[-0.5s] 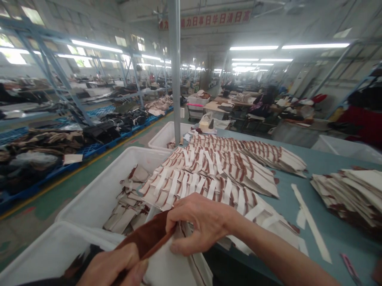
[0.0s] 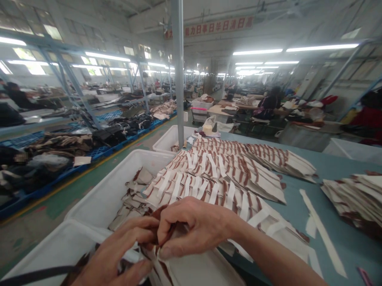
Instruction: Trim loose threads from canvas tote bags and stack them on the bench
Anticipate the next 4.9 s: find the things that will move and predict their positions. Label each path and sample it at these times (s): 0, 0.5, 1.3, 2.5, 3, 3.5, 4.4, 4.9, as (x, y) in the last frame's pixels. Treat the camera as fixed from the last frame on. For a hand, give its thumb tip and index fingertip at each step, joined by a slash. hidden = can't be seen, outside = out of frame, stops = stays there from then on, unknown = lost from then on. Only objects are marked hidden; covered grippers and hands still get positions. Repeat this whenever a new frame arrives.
cream canvas bag with brown lining: (182, 264) (181, 265) (171, 275) (179, 272) (181, 263) (173, 274) (173, 275) (173, 254)
left hand: (149, 257)/(152, 250) (156, 245)/(152, 267) (146, 253)/(146, 272) (150, 244)/(156, 259) unknown
right hand: (157, 270)/(166, 248) outside/(167, 241) outside/(162, 247) (165, 252)/(167, 252) (159, 269)/(163, 251) (157, 268)/(162, 261) (156, 266)/(158, 260) (175, 246)/(183, 223)

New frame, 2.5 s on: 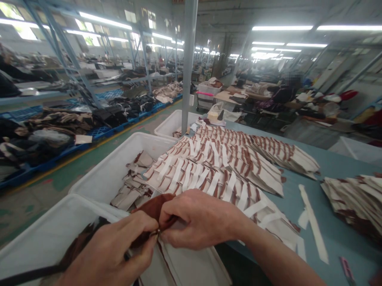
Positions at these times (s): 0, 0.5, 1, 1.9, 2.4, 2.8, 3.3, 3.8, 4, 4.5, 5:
cream canvas bag with brown lining: (179, 258) (182, 251) (173, 259) (172, 259) (172, 240) (173, 237) (174, 244) (169, 245) (171, 250) stops
right hand: (164, 238)/(166, 237) (158, 259)/(163, 236) (156, 254)/(161, 247) (155, 251)/(158, 246) (176, 233)/(184, 210) (172, 239)/(178, 217) (155, 258)/(166, 220) (159, 258)/(163, 221) (158, 266)/(166, 226) (160, 240)/(167, 225) (159, 239)/(168, 225)

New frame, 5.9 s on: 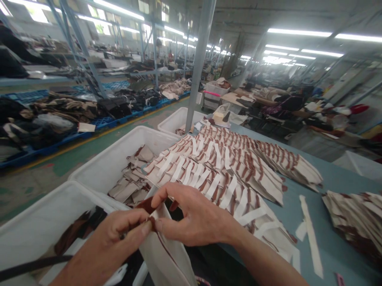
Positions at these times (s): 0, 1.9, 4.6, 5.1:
cream canvas bag with brown lining: (164, 253) (160, 245) hidden hidden
right hand: (156, 225)/(154, 213) (159, 248)/(167, 242) (167, 161)/(171, 160) (159, 154)/(161, 156)

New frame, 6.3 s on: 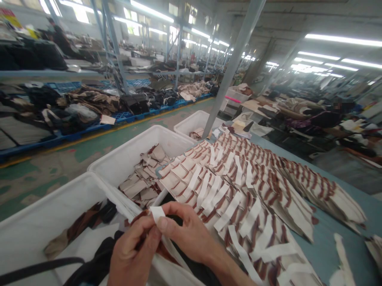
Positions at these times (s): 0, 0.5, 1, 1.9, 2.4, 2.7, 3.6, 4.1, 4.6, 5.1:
cream canvas bag with brown lining: (164, 262) outside outside outside (170, 283) (195, 252) (194, 264) (185, 268) (178, 269) (178, 283)
white fabric strap: (162, 222) (150, 236) (146, 242) (154, 225) (173, 254) (196, 234) (198, 250) (188, 247) (185, 246) (183, 255)
left hand: (159, 223)/(159, 226) (147, 241)/(151, 237) (146, 250)/(149, 254) (139, 243)/(140, 250) (167, 242)/(159, 264) (178, 239)/(177, 245) (190, 243)/(196, 251) (180, 240)/(186, 245) (167, 238)/(175, 237) (168, 242)/(171, 248)
right hand: (156, 218)/(156, 222) (154, 224)/(141, 239) (139, 245)/(145, 243) (150, 216)/(157, 225) (175, 249)/(177, 257) (201, 229)/(200, 234) (196, 237)/(201, 248) (187, 236)/(190, 246) (179, 238)/(184, 243) (178, 248)/(181, 252)

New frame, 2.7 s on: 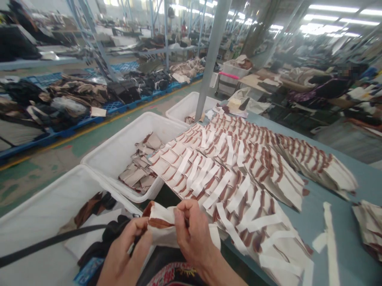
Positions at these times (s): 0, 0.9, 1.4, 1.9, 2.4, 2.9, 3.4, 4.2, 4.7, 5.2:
cream canvas bag with brown lining: (167, 232) (149, 246) (143, 250) (141, 250) (141, 262) (138, 273) (137, 261) outside outside outside
white fabric strap: (170, 215) (154, 232) (147, 230) (146, 229) (144, 238) (144, 241) (144, 236) (150, 277) outside outside
left hand: (147, 222)/(153, 226) (144, 227)/(158, 232) (139, 225)/(152, 227) (131, 223)/(147, 220) (133, 226)/(143, 230) (134, 238)/(139, 242) (136, 238)/(144, 233) (119, 253)/(125, 268) (111, 269)/(120, 282) (116, 256)/(134, 253)
right hand: (175, 210)/(174, 215) (151, 221)/(160, 230) (146, 220)/(151, 228) (140, 223)/(147, 226) (137, 232)/(145, 235) (139, 235)/(147, 237) (136, 233)/(145, 234) (129, 222)/(149, 234) outside/(149, 261) (116, 275)/(140, 261)

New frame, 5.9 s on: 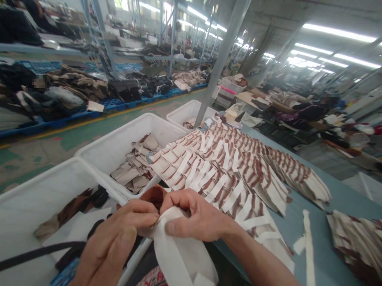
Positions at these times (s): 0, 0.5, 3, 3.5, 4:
cream canvas bag with brown lining: (179, 248) (174, 242) (183, 229) (180, 230) (179, 234)
white fabric strap: (168, 254) (172, 251) (159, 239) (157, 237) hidden
left hand: (135, 224)/(154, 223) (154, 215)/(155, 230) unknown
right hand: (158, 248)/(167, 224) (172, 221)/(171, 215) (199, 232)/(208, 228) (183, 226)/(184, 226) (177, 223)/(188, 234)

